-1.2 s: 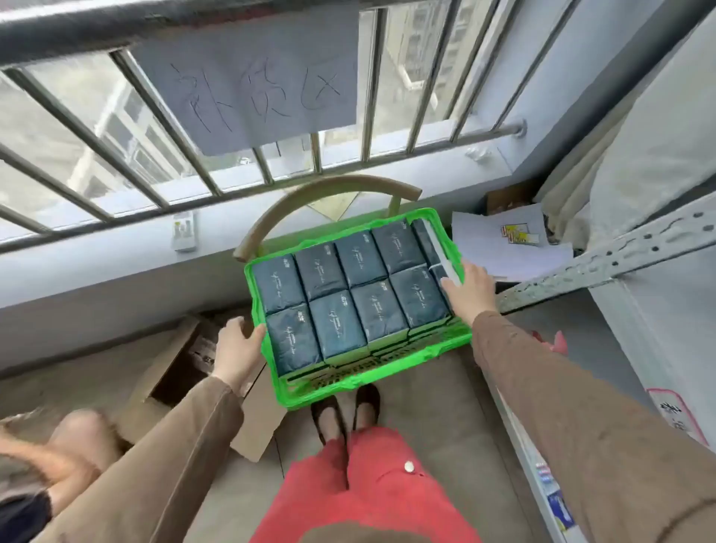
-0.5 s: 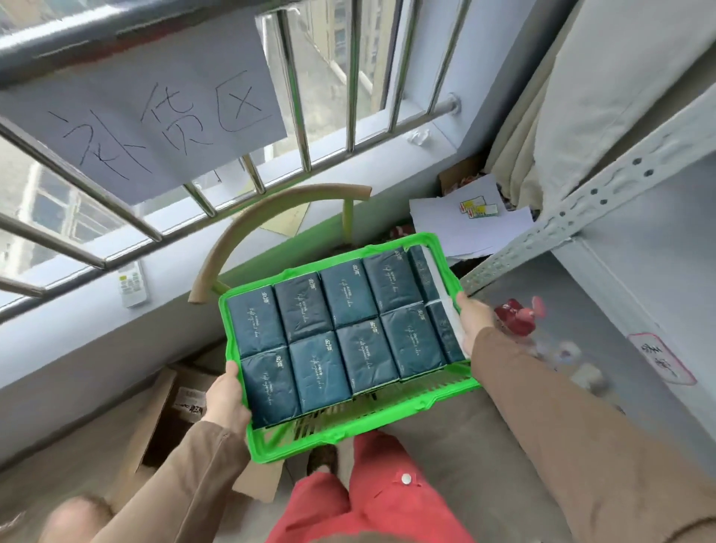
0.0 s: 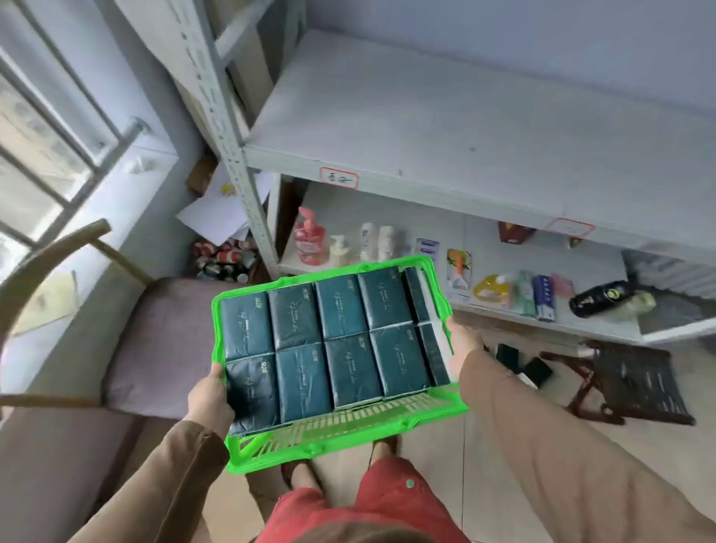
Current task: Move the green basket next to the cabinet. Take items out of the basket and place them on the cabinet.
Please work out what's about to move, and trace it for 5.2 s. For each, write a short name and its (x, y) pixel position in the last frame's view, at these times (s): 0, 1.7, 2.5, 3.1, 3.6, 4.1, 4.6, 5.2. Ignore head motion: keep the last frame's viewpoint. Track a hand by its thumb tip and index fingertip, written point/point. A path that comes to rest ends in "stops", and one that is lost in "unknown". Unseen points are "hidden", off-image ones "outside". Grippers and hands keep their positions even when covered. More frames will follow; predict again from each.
green plastic basket: (338, 364) (699, 396) (698, 390) stops
dark green tissue pack: (247, 325) (247, 325) outside outside outside (586, 192) (417, 57) outside
dark green tissue pack: (294, 316) (294, 316) (715, 346) (713, 341) outside (617, 172) (468, 67) (387, 28)
left hand: (222, 360)/(230, 375) (636, 365)/(637, 370) (674, 362)/(670, 322) (674, 347)/(675, 317) (647, 320)/(642, 285) (516, 204)/(507, 183) (383, 85)/(376, 62) (330, 17)/outside
right hand: (443, 318)/(444, 324) outside (702, 360)/outside (703, 354)/outside outside (619, 191)/(632, 176) (474, 86)/(483, 75) (394, 48)/(405, 43)

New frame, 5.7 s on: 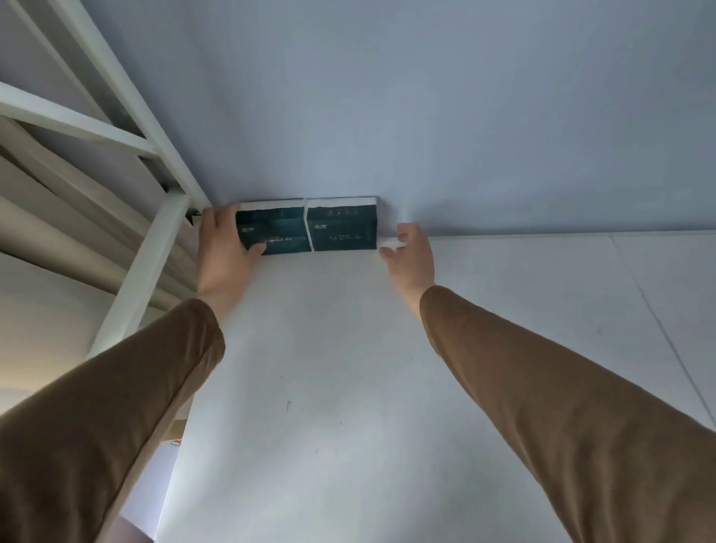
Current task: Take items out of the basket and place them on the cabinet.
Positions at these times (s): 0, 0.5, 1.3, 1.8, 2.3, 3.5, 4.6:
dark green tissue pack: outside outside outside outside outside outside (269, 250)
dark green tissue pack: outside outside outside outside outside outside (335, 249)
left hand: (262, 245)/(243, 210) (605, 400)/(609, 365) outside outside outside outside (251, 255)/(238, 230)
right hand: (384, 249)/(398, 229) outside outside outside outside outside/(658, 512) (357, 263)/(369, 253)

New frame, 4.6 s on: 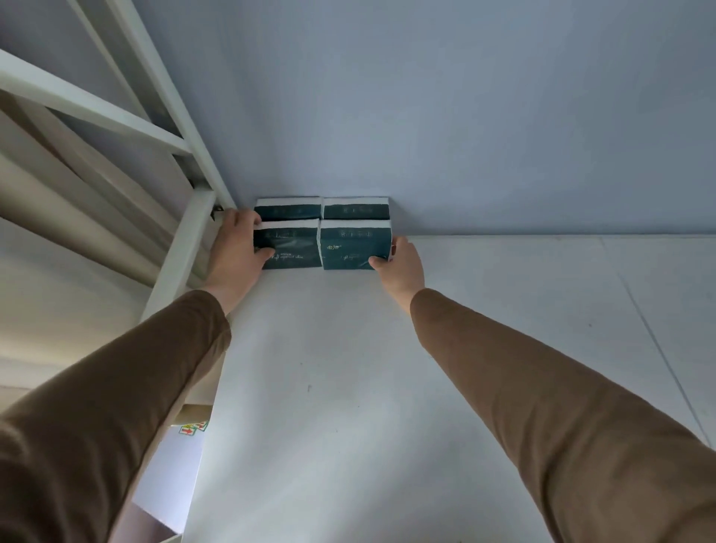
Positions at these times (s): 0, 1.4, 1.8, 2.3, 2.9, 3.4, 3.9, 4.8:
dark green tissue pack: outside outside outside outside outside outside outside (312, 329)
dark green tissue pack: outside outside outside outside outside outside outside (400, 314)
left hand: (272, 250)/(260, 226) outside outside outside outside outside outside (292, 332)/(278, 304)
right hand: (369, 259)/(380, 250) outside outside outside outside outside outside (416, 336)/(444, 328)

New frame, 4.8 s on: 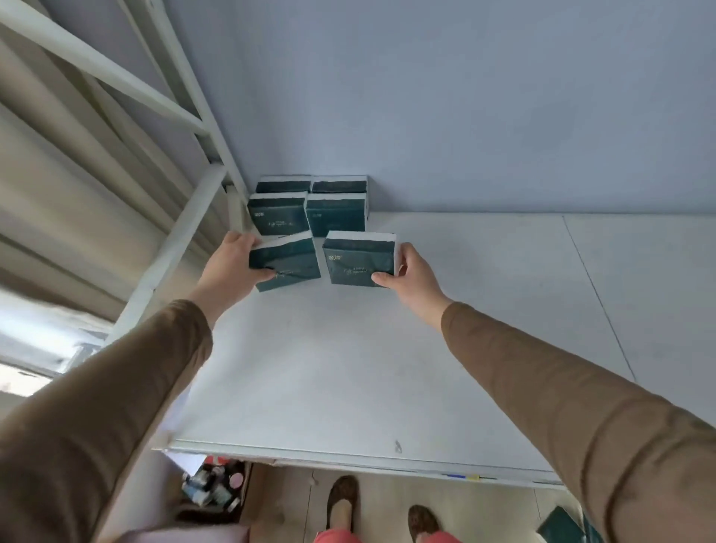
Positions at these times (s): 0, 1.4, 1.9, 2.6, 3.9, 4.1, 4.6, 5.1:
dark green tissue pack: (285, 261) (277, 233) stops
dark green tissue pack: (360, 259) (334, 231) stops
dark green tissue pack: outside outside outside outside outside outside (586, 535) (320, 317)
dark green tissue pack: outside outside outside outside outside outside (714, 523) (412, 300)
left hand: (275, 270)/(265, 248) (504, 346)/(515, 317) outside outside outside outside outside/(526, 504) (305, 335)/(285, 305)
right hand: (374, 278)/(399, 273) (564, 381)/(579, 355) outside outside outside outside outside (426, 316)/(446, 304)

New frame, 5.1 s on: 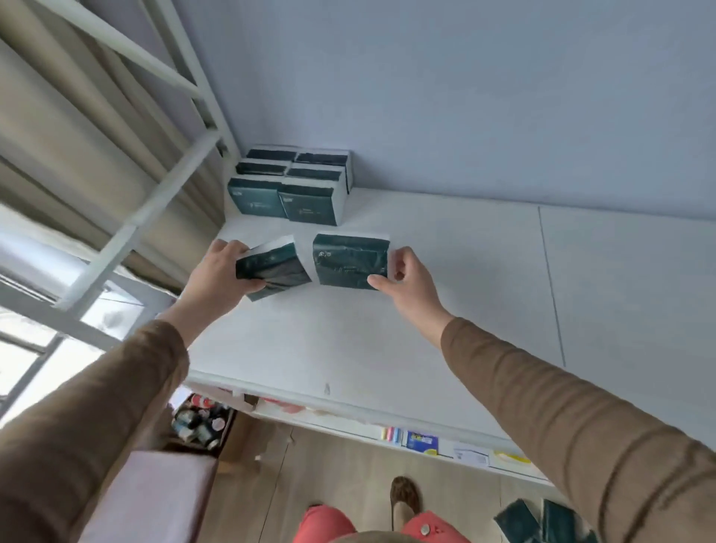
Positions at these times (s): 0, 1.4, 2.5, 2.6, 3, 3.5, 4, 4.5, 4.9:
dark green tissue pack: (273, 268) (250, 209) stops
dark green tissue pack: (354, 261) (306, 214) stops
dark green tissue pack: outside outside outside outside outside outside outside outside (295, 358)
dark green tissue pack: outside outside outside outside outside outside outside outside (413, 395)
left hand: (261, 284)/(248, 256) (396, 307)/(408, 284) outside outside outside outside outside outside/(477, 518) (278, 373)/(262, 346)
right hand: (369, 278)/(390, 270) (450, 335)/(463, 315) outside outside outside outside outside outside (426, 406)/(446, 395)

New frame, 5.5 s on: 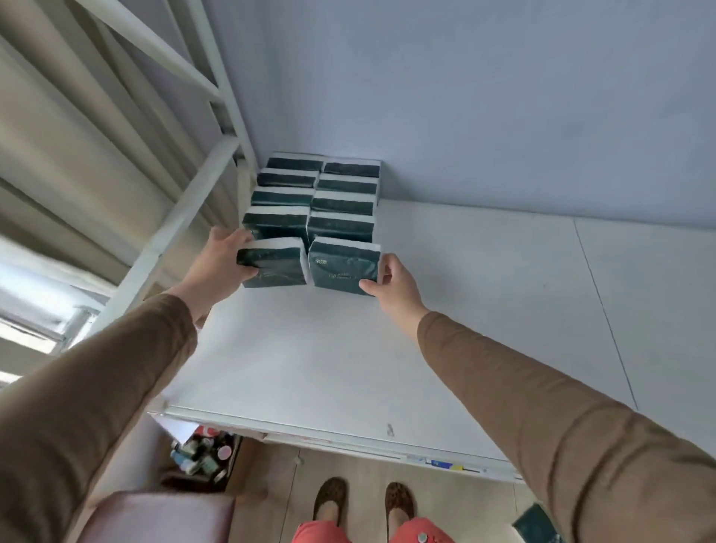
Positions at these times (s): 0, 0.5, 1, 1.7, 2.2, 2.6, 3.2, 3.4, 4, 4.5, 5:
dark green tissue pack: (345, 266) (342, 259) (329, 252) stops
dark green tissue pack: outside outside outside outside outside outside outside outside outside (430, 482) (273, 314)
dark green tissue pack: outside outside outside outside outside outside outside outside outside (563, 484) (357, 311)
left hand: (257, 268)/(253, 240) (265, 260)/(253, 227) (382, 297)/(385, 261) outside outside outside outside outside outside (415, 513)/(393, 470) (257, 330)/(249, 298)
right hand: (362, 284)/(380, 280) (340, 273)/(366, 260) (448, 325)/(466, 300) outside outside outside outside outside outside (590, 542)/(608, 516) (381, 334)/(398, 316)

